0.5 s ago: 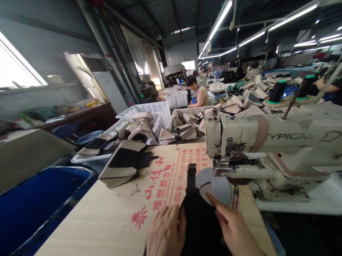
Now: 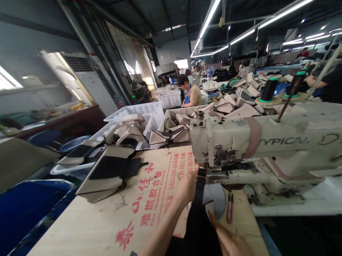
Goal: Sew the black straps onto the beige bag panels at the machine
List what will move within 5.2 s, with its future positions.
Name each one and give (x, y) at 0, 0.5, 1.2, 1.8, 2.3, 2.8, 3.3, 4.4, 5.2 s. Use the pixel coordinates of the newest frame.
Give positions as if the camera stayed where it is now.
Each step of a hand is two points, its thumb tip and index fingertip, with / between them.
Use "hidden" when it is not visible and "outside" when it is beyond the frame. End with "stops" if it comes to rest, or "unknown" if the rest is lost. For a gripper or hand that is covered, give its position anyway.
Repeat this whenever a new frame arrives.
black and beige bag panel with buckle strap: (197, 233) (195, 232) outside (197, 240) (197, 237) (198, 239) (195, 239) (198, 245) (183, 247)
right hand: (222, 243)/(209, 215) (222, 241)/(208, 214) (216, 208)/(208, 199) (214, 198)/(207, 193) (207, 206)/(207, 206) (208, 214)/(213, 216) (210, 211)/(214, 212) (210, 207)/(205, 203) (208, 202)/(209, 206)

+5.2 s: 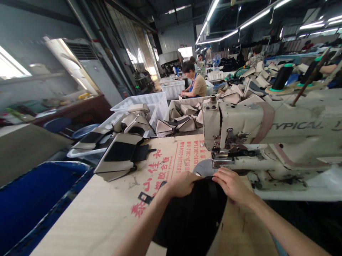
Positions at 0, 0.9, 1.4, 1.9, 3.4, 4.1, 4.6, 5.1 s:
black and beige bag panel with buckle strap: (191, 215) (193, 176) (192, 174) (186, 169) (178, 175) stops
right hand: (214, 180)/(214, 184) (214, 159)/(209, 166) (216, 157)/(210, 163) (214, 157)/(208, 163) (214, 160)/(209, 161) (234, 161)/(234, 164) unknown

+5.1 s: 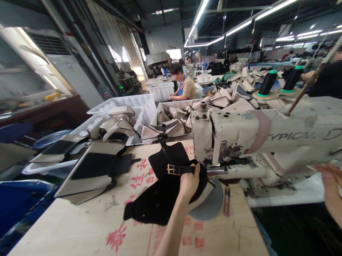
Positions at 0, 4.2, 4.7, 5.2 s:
black and beige bag panel with buckle strap: (165, 193) (117, 214) (114, 224) (101, 248)
left hand: (197, 166)/(199, 172) (154, 195)/(153, 196) (155, 193)/(157, 198) (119, 229)/(120, 238)

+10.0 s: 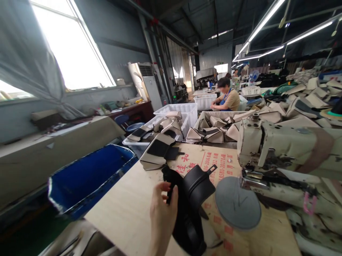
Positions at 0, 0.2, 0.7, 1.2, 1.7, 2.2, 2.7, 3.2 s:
black and beige bag panel with buckle strap: (191, 210) (188, 208) (235, 225) (239, 214) (247, 211) (240, 217) (241, 215) (245, 214)
left hand: (176, 190)/(170, 188) (170, 183)/(169, 187) (227, 203)/(224, 210) (235, 169)/(237, 167) (240, 208)/(242, 194) (234, 192)/(240, 185) (235, 192)/(240, 190) (237, 192)/(241, 187)

